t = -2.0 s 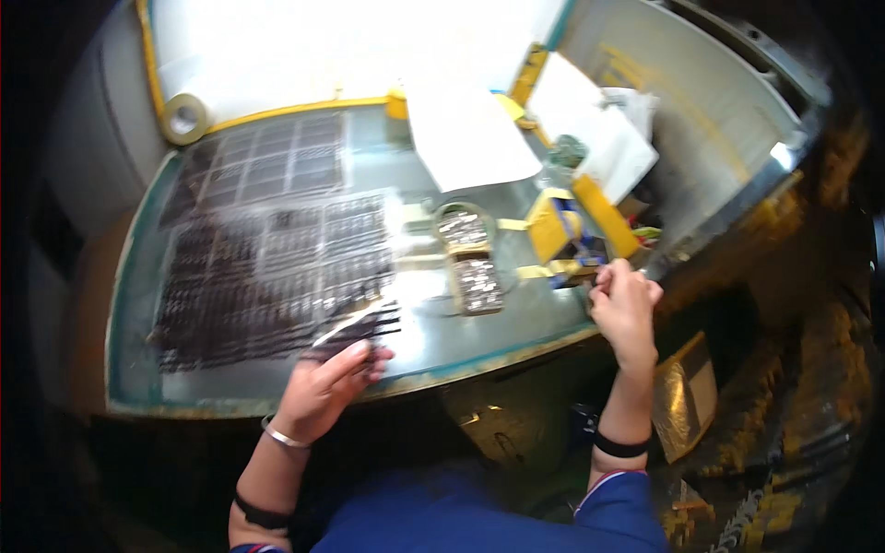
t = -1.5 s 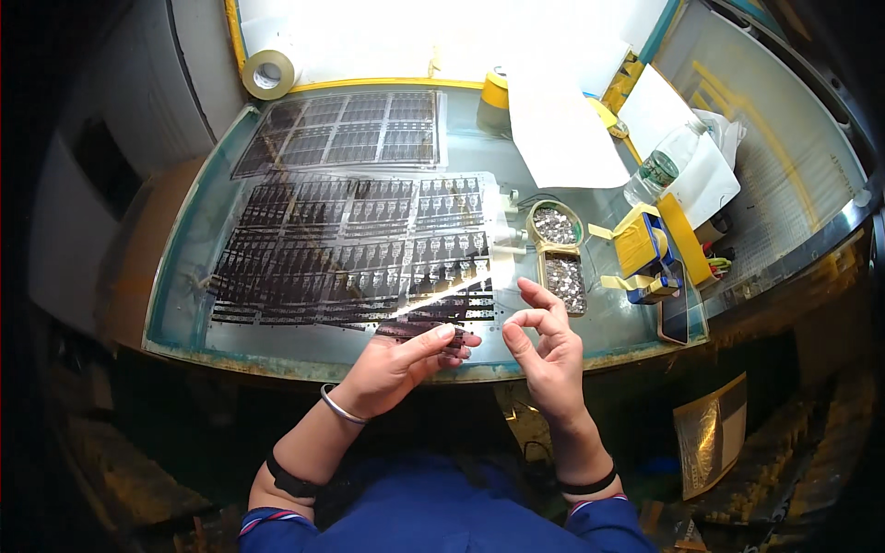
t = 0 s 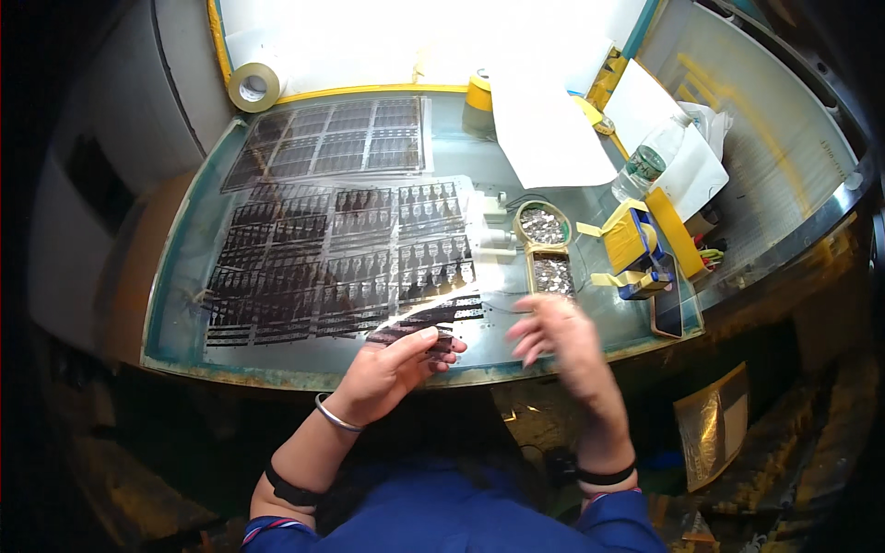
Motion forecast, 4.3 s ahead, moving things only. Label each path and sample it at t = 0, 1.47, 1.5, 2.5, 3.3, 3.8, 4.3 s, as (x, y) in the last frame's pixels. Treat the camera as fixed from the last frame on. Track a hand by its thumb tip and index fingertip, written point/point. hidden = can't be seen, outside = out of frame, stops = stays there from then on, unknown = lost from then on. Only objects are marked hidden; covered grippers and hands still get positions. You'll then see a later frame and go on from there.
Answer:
left hand: (428, 331)/(453, 335) (424, 331)/(447, 339) (424, 330)/(447, 340) (453, 329)/(472, 330) (431, 328)/(453, 336) (434, 328)/(458, 332) (437, 330)/(461, 317)
right hand: (552, 303)/(533, 306) (634, 298)/(647, 298) (636, 295)/(648, 297) (657, 301)/(667, 295) (471, 358)/(473, 355) (509, 335)/(528, 320) (462, 347)/(461, 366)

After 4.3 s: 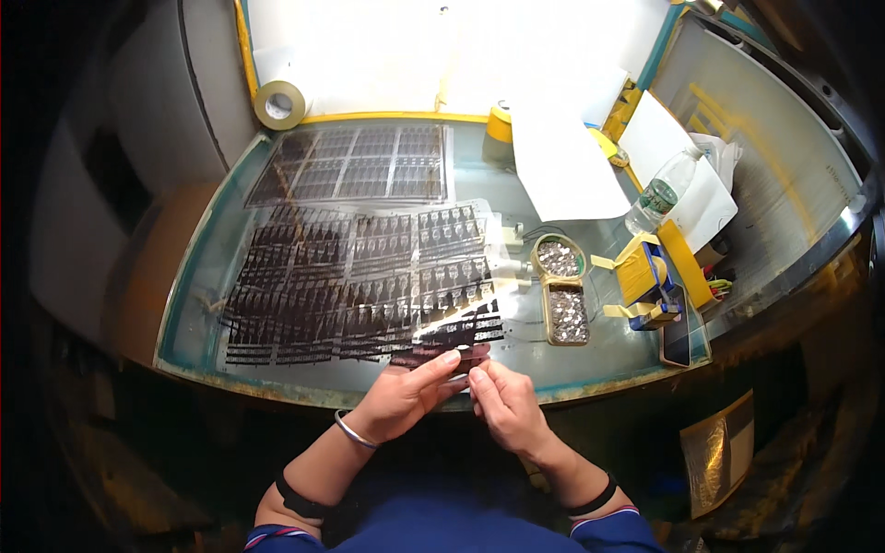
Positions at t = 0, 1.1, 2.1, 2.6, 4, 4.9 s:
bunch of transparent film sheets with black printed patterns: (365, 281) (392, 320) (414, 258) stops
left hand: (453, 356)/(476, 344) (481, 441)/(508, 448) (451, 357)/(477, 355) stops
right hand: (476, 373)/(474, 391) (549, 262)/(543, 241) (557, 329)/(556, 324) (569, 317)/(575, 315) (503, 364)/(499, 351) (501, 372)/(493, 359)

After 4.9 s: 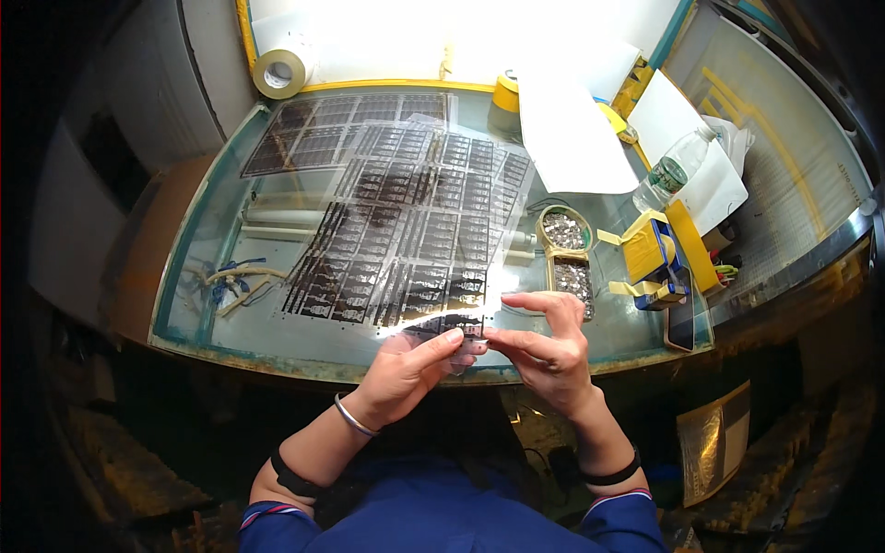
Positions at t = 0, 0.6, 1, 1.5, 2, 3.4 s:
right hand: (503, 346)/(494, 332) (503, 346)/(499, 333) (508, 342)/(500, 334) (570, 299)/(574, 290) (579, 296)/(582, 290) (490, 354)/(491, 342)

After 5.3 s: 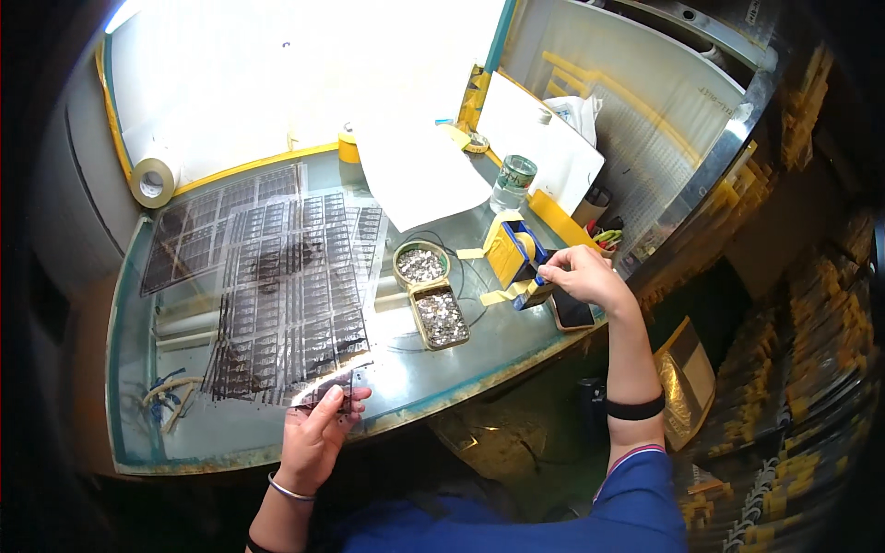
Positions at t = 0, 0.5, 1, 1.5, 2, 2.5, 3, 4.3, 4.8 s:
bunch of transparent film sheets with black printed patterns: (293, 297) (297, 294) (285, 302) (280, 303) (286, 300) (287, 299) (292, 295) (274, 307) (275, 308)
right hand: (544, 270)/(550, 275) (563, 288)/(570, 276) (395, 368)/(395, 361) (391, 358)/(389, 353) (388, 352)/(387, 361) (494, 294)/(486, 295) (544, 269)/(547, 272) (371, 405)/(376, 399) (402, 382)/(415, 369)

